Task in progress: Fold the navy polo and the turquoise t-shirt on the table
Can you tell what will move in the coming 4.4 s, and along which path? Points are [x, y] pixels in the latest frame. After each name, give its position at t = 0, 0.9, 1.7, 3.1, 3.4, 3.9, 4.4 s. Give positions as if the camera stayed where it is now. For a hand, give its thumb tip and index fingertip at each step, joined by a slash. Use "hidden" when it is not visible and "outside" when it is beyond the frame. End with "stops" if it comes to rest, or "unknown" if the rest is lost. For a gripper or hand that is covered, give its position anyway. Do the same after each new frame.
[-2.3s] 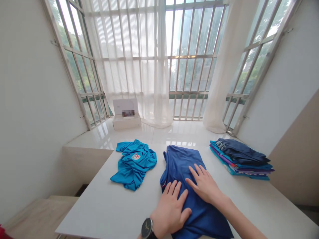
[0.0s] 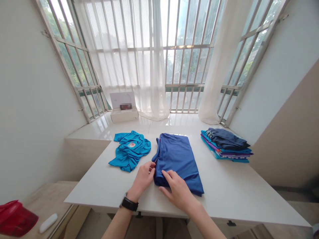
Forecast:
navy polo shirt: [177, 163] [179, 174] [193, 177] [175, 170] [174, 171] [175, 171] [174, 166]
left hand: [155, 168]/[158, 167] [159, 178]/[157, 174] [168, 164]/[169, 155] [181, 210]/[183, 184] [188, 214]/[184, 182] [180, 175]/[181, 180] [186, 188]/[191, 180]
right hand: [162, 188]/[161, 173] [161, 217]/[165, 196] [203, 182]/[208, 172] [203, 209]/[194, 194] [201, 193]/[194, 190] [194, 204]/[190, 195] [190, 193]/[187, 195]

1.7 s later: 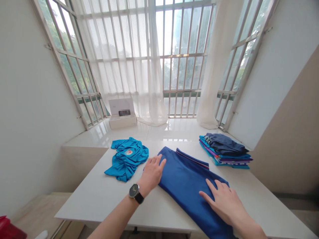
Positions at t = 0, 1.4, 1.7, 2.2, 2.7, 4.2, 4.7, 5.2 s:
navy polo shirt: [191, 186] [172, 179] [172, 180] [172, 180] [171, 175] [171, 179] [172, 188] [173, 187]
left hand: [165, 172]/[167, 163] [178, 224]/[181, 194] [186, 228]/[182, 192] [177, 184]/[178, 189] [183, 199]/[189, 190] [185, 233]/[183, 197] [163, 231]/[168, 207] [159, 238]/[165, 205]
right hand: [202, 191]/[206, 180] [202, 223]/[192, 205] [199, 204]/[192, 201] [192, 217]/[187, 207] [188, 204]/[185, 206] [186, 229]/[188, 206] [207, 234]/[187, 217] [206, 227]/[182, 209]

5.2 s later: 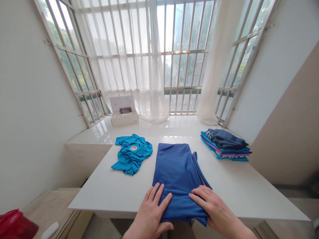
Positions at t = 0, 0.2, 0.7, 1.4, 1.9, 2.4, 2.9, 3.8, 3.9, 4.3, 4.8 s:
navy polo shirt: [178, 179] [179, 180] [179, 183] [178, 168] [178, 168] [178, 168] [177, 168] [178, 169] [178, 169] [179, 172] [180, 179]
left hand: [167, 225]/[172, 195] [157, 209]/[166, 197] [159, 224]/[165, 206] [168, 197]/[171, 190] [163, 187]/[168, 189] [156, 188]/[161, 190] [154, 190]/[161, 195] [154, 193]/[163, 195] [153, 194]/[163, 195] [159, 203]/[166, 198] [164, 214]/[175, 199]
right hand: [210, 214]/[188, 198] [209, 211]/[189, 197] [212, 224]/[186, 202] [203, 197]/[183, 183] [202, 198]/[183, 184] [201, 197]/[184, 184] [202, 196]/[184, 184] [203, 198]/[184, 185] [204, 199]/[184, 185] [209, 208]/[185, 189] [212, 214]/[190, 197]

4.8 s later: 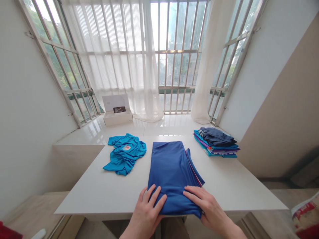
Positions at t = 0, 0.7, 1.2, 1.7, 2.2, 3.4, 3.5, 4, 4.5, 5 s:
navy polo shirt: [172, 176] [171, 168] [172, 166] [172, 165] [175, 172] [172, 174] [171, 174] [169, 167] [170, 168] [172, 168]
left hand: [156, 211]/[167, 196] [159, 171]/[157, 176] [157, 169]/[155, 172] [161, 173]/[166, 171] [193, 196]/[189, 192] [167, 163]/[169, 152] [167, 163]/[167, 152] [163, 158]/[162, 149] [163, 159]/[162, 149] [164, 150]/[161, 149]
right hand: [202, 209]/[182, 193] [186, 173]/[188, 178] [188, 167]/[190, 174] [189, 161]/[193, 165] [182, 166]/[185, 160] [171, 166]/[173, 154] [171, 165]/[173, 153] [170, 158]/[177, 147] [171, 158]/[180, 148] [171, 158]/[181, 148]

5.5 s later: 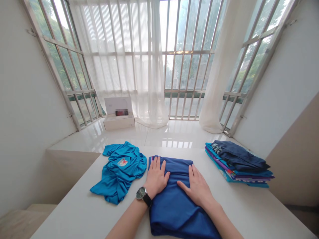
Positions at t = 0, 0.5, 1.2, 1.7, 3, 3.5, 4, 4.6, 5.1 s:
navy polo shirt: [177, 195] [177, 194] [178, 193] [178, 194] [180, 221] [181, 218] [181, 209] stops
left hand: [169, 172]/[165, 160] [169, 173]/[166, 160] [170, 172]/[167, 159] [176, 192]/[177, 176] outside outside/[164, 237] [161, 204]/[159, 208] [157, 201]/[158, 204] [191, 215]/[183, 187]

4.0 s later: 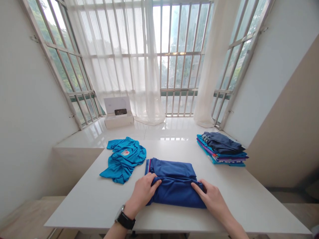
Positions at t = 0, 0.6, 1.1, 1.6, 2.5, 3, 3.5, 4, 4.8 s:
navy polo shirt: [174, 183] [174, 182] [174, 182] [171, 182] [172, 182] [175, 182] [170, 189] [176, 193] [178, 192]
left hand: [159, 180]/[157, 184] [155, 179]/[156, 181] [181, 185]/[176, 168] [179, 184]/[175, 170] [168, 176]/[169, 175] [170, 166]/[171, 169] [174, 191]/[173, 180] [167, 191]/[175, 194] [195, 222]/[178, 189]
right hand: [192, 183]/[196, 189] [193, 181]/[198, 189] [191, 181]/[200, 189] [176, 176]/[176, 165] [179, 176]/[180, 167] [182, 189]/[181, 182] [163, 226]/[161, 213] [174, 185]/[170, 172] [178, 190]/[176, 178]

